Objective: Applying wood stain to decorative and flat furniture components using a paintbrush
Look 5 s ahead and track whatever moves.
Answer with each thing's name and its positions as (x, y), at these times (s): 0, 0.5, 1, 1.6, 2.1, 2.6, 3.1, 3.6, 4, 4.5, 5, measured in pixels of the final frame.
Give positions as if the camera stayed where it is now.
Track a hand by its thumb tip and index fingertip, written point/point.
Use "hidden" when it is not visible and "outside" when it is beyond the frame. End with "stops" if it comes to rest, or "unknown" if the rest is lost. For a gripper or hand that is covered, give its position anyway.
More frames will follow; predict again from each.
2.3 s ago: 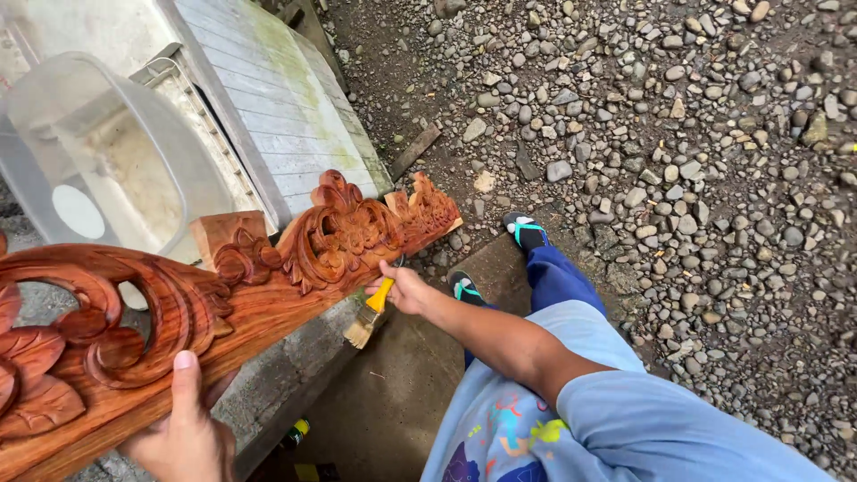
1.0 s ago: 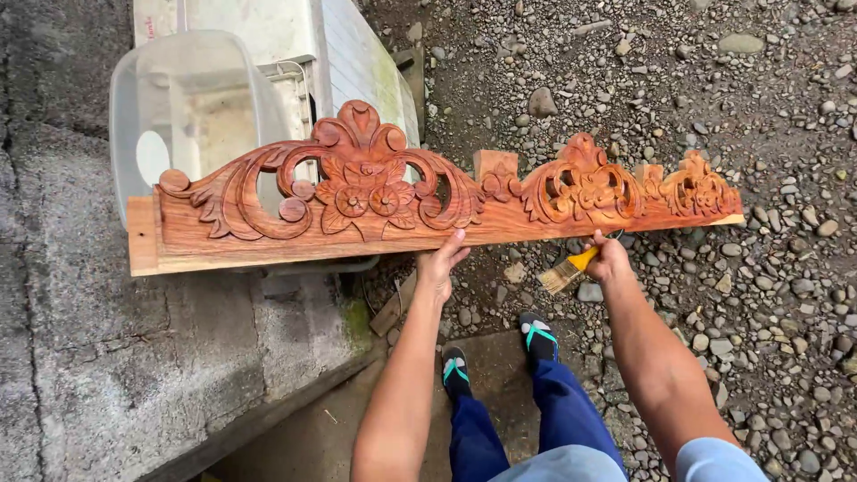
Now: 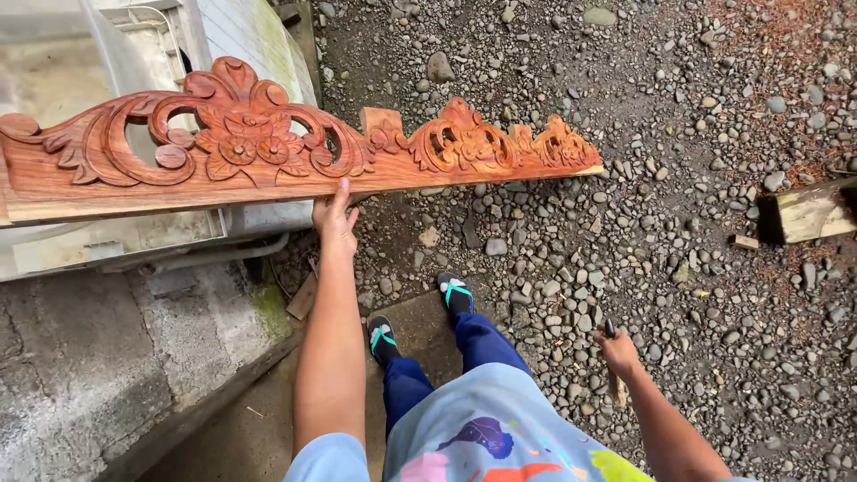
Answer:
carved reddish wooden panel: (315, 163) (360, 115) (360, 115) hidden hidden hidden hidden hidden hidden hidden hidden
yellow-handled paintbrush: (615, 364) (550, 322) (362, 353) (211, 454) outside outside outside outside outside outside outside
yellow and green can of wood stain: (118, 464) (118, 464) (118, 464) (118, 464) (118, 464) (118, 464) outside outside outside outside outside
left hand: (341, 185)/(336, 187) (398, 456)/(392, 460) (377, 470)/(384, 458) outside outside outside outside outside outside outside outside
right hand: (596, 333)/(594, 329) (515, 304)/(517, 304) (351, 369)/(366, 353) (197, 468)/(221, 449) outside outside outside outside outside outside outside

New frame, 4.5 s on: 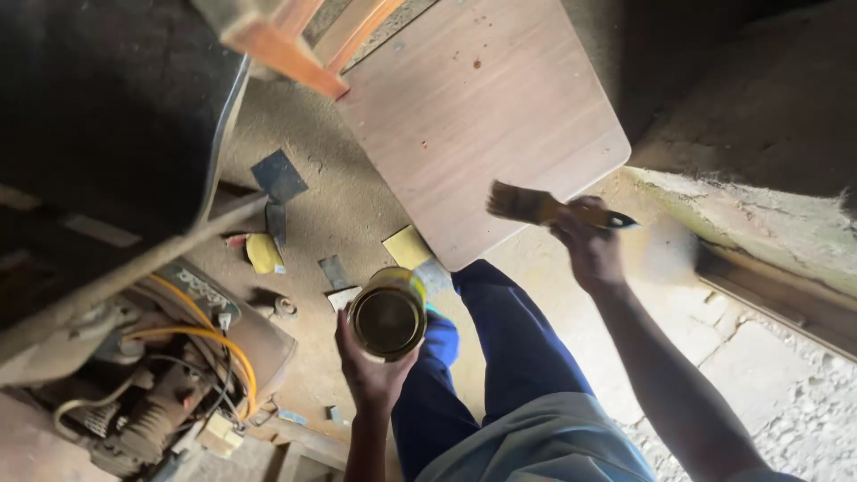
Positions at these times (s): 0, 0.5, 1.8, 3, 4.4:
yellow-handled paintbrush: (552, 210) (493, 98) (414, 70) (368, 72) (440, 32)
yellow and green can of wood stain: (390, 313) (337, 280) (250, 255) (288, 241) (320, 231)
left hand: (418, 340)/(342, 310) (360, 319)/(281, 273) (278, 294)/(186, 255) (317, 283)/(221, 234) (344, 277)/(254, 223)
right hand: (562, 213)/(571, 203) (497, 102)/(502, 97) (411, 71)/(412, 68) (379, 63)/(365, 66) (436, 36)/(431, 29)

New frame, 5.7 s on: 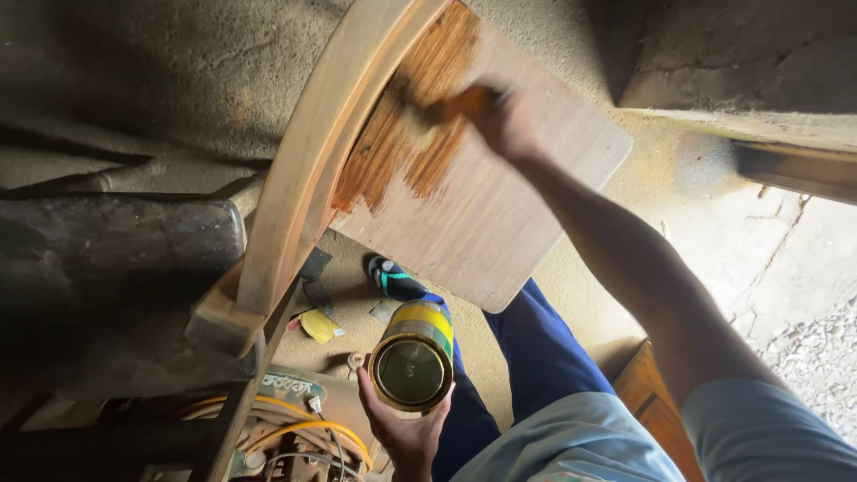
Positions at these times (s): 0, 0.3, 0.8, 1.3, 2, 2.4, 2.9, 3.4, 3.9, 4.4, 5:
yellow-handled paintbrush: (458, 106) (414, 186) (480, 290) (546, 302) (416, 247) (378, 305) (350, 289) (397, 227) (385, 228) (390, 248) (400, 265)
yellow and green can of wood stain: (414, 359) (418, 344) (457, 292) (452, 275) (347, 384) (340, 405) (331, 413) (336, 407) (333, 402) (336, 407) (336, 414)
left hand: (448, 392)/(357, 372) (450, 369)/(363, 350) (481, 319)/(427, 274) (480, 301)/(414, 265) (385, 404)/(296, 404) (376, 423)/(289, 423) (365, 431)/(279, 433) (370, 432)/(285, 431) (371, 424)/(281, 427) (373, 423)/(284, 429) (371, 433)/(283, 438)
right hand: (451, 115)/(447, 120) (427, 193)/(403, 191) (466, 297)/(466, 279) (539, 297)/(545, 291) (430, 261)/(422, 249) (383, 310)/(374, 305) (338, 306)/(334, 298) (379, 237)/(383, 236) (375, 239)/(378, 240) (399, 256)/(391, 252) (392, 268)/(392, 267)

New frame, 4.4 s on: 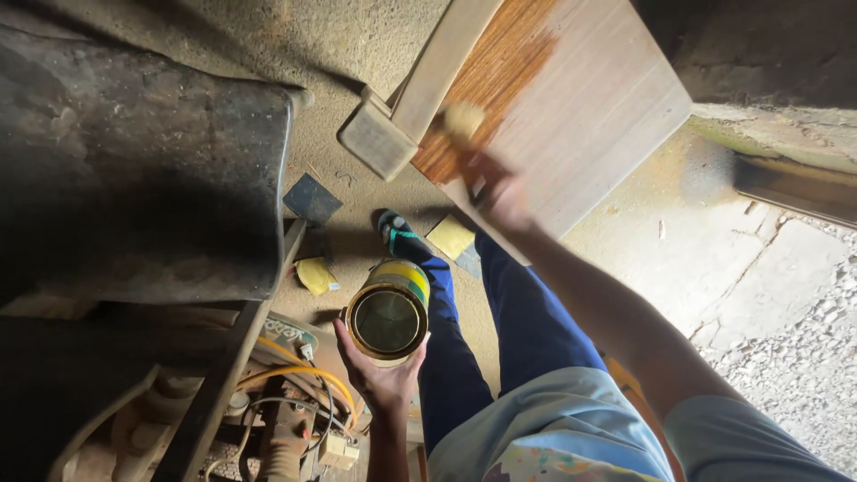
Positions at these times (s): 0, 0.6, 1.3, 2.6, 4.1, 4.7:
yellow-handled paintbrush: (471, 154) (486, 168) (489, 204) (591, 231) (596, 106) (610, 74)
yellow and green can of wood stain: (388, 313) (384, 323) (387, 307) (544, 225) (512, 253) (516, 243)
left hand: (423, 337)/(335, 327) (415, 349)/(329, 338) (421, 342)/(333, 324) (558, 247)/(532, 197) (537, 285)/(465, 258) (539, 273)/(474, 244)
right hand: (478, 164)/(472, 158) (475, 171)/(478, 168) (496, 228)/(493, 224) (575, 219)/(572, 212) (599, 112)/(597, 113) (621, 84)/(616, 79)

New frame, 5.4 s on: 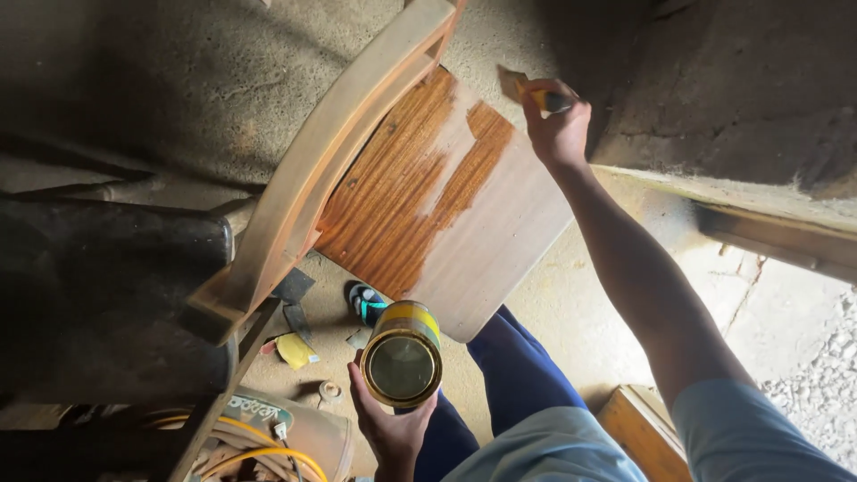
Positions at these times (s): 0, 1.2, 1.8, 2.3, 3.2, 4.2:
yellow-handled paintbrush: (538, 96) (465, 195) (457, 205) (383, 249) (525, 315) (562, 231)
yellow and green can of wood stain: (402, 357) (400, 359) (386, 358) (380, 374) (465, 298) (421, 313)
left hand: (434, 382)/(350, 369) (433, 384)/(347, 370) (416, 388)/(333, 372) (409, 397)/(329, 380) (481, 317)/(445, 279) (445, 351)/(373, 313)
right hand: (522, 99)/(518, 100) (465, 196)/(462, 197) (465, 225)/(458, 222) (395, 235)/(395, 248) (508, 315)/(511, 306) (562, 246)/(555, 247)

